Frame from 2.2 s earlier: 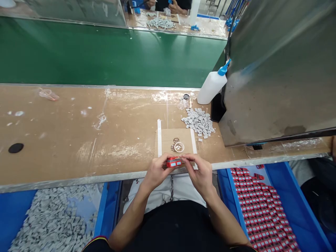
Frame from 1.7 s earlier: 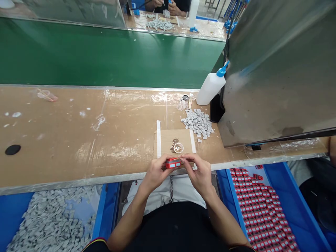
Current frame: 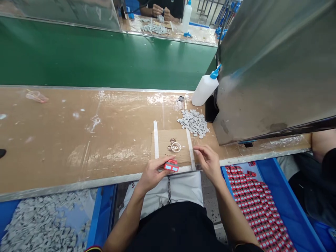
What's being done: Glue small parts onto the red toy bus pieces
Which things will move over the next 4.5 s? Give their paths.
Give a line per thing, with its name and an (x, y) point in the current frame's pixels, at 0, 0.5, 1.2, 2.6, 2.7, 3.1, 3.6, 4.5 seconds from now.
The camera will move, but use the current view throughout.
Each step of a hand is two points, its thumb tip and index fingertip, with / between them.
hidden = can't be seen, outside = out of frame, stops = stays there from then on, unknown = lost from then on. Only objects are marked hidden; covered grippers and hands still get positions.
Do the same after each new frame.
red toy bus piece: (171, 166) (173, 171) (172, 171) (184, 177) (185, 180) (189, 199) (197, 221) (203, 199)
small gray plastic part: (186, 152) (176, 166) (174, 165) hidden hidden hidden hidden hidden
left hand: (173, 169)/(176, 158) (174, 174)/(175, 165) (172, 171)/(176, 166) (179, 182)/(181, 180) (180, 184)/(181, 185) (181, 202)/(183, 206) (189, 225)/(190, 221) (203, 203)/(210, 196)
right hand: (196, 150)/(191, 150) (177, 163)/(174, 165) (177, 168)/(173, 172) (182, 185)/(183, 172) (183, 189)/(182, 175) (185, 209)/(184, 194) (192, 230)/(194, 218) (209, 201)/(209, 210)

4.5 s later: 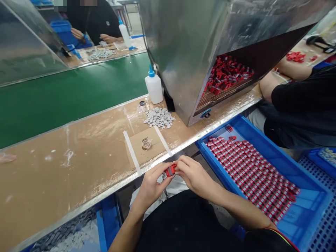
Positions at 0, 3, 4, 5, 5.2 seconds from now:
left hand: (172, 174)/(175, 165) (174, 157)/(179, 159) (154, 170)/(152, 159) (152, 167)/(152, 159) (152, 161)/(151, 156)
right hand: (176, 170)/(177, 176) (217, 78)/(215, 90) (147, 154)/(156, 163) (149, 148)/(154, 142) (149, 142)/(149, 139)

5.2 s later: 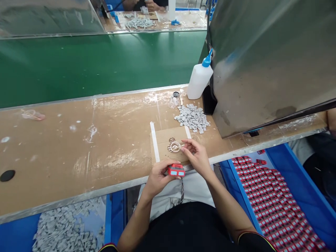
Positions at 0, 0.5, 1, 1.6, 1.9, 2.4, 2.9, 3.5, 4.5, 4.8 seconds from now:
thin wooden glue stick: (180, 146) (181, 145) (185, 157) (182, 158) (182, 159) (181, 159) (178, 146) stops
small gray plastic part: hidden hidden hidden hidden hidden hidden hidden (200, 129) (180, 163) (179, 164)
left hand: (182, 175)/(180, 165) (179, 169)/(178, 162) (179, 166)/(179, 161) (179, 166)/(179, 161) (179, 167)/(179, 161) (179, 167)/(179, 161) (178, 167)/(179, 159) (178, 169)/(178, 162) (178, 172)/(179, 163) (176, 171)/(179, 163)
right hand: (181, 148)/(180, 143) (184, 143)/(182, 144) (190, 155)/(188, 155) (185, 158)/(182, 158) (185, 159)/(182, 160) (184, 159)/(181, 161) (181, 148)/(178, 139) (198, 130)/(197, 128) (180, 162)/(177, 162) (180, 162)/(179, 166)

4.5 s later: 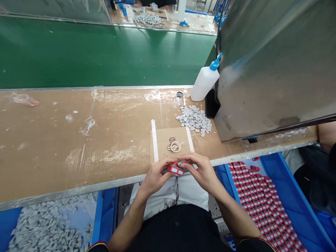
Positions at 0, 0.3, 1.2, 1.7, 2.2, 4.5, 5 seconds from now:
red toy bus piece: (176, 169) (176, 170) (177, 176) (177, 180) (182, 188) hidden hidden
small gray plastic part: (179, 164) (178, 164) (179, 172) hidden hidden hidden hidden
left hand: (176, 172)/(178, 164) (174, 171)/(178, 163) (177, 176)/(178, 170) (176, 177)/(179, 181) (182, 202)/(181, 187) unknown
right hand: (180, 163)/(176, 162) (179, 163)/(178, 167) (180, 174)/(180, 176) (178, 178)/(184, 180) (182, 197)/(183, 180) unknown

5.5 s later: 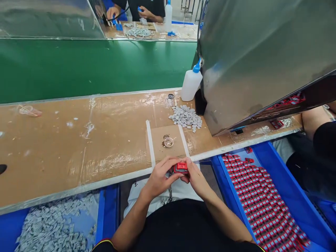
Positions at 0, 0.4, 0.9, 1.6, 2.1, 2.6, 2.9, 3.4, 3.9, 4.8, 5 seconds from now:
red toy bus piece: (181, 168) (168, 161) (166, 157) (169, 157) (169, 158) stops
thin wooden glue stick: (172, 140) (172, 140) (172, 139) (175, 148) (173, 152) (172, 153) (171, 153) (172, 153) (175, 152) (171, 144) (171, 144)
left hand: (183, 173)/(184, 161) (169, 163)/(170, 157) (170, 161)/(169, 153) (171, 160)/(171, 155) (171, 159)/(171, 155) (171, 160)/(172, 156) (171, 160)/(172, 156) (171, 161)/(172, 156) stops
right hand: (187, 157)/(179, 169) (180, 148)/(180, 145) (173, 138)/(172, 141) (180, 146)/(178, 147) (176, 150)/(173, 152) (176, 151)/(174, 155) (174, 151)/(172, 155) (177, 150)/(175, 152) (180, 149)/(176, 152) (189, 127)/(186, 128) (188, 127)/(187, 130)

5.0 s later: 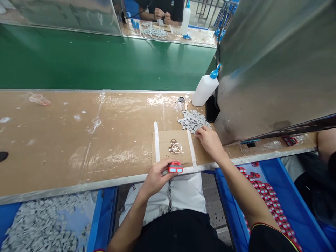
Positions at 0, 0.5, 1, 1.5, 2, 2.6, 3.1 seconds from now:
red toy bus piece: (176, 167) (177, 170) (177, 172) (175, 173) (176, 176) (176, 177) (183, 200)
small gray plastic part: (196, 134) (180, 163) (178, 167) hidden hidden hidden hidden
left hand: (178, 171)/(179, 162) (176, 173)/(178, 165) (175, 173)/(179, 167) (174, 174)/(179, 170) (176, 174)/(180, 171) (174, 178)/(177, 175) (177, 203)/(178, 204)
right hand: (197, 133)/(196, 136) (180, 164)/(181, 168) (180, 166)/(181, 172) (182, 172)/(180, 179) (179, 173)/(182, 176) (176, 183)/(175, 168) (177, 208)/(178, 193)

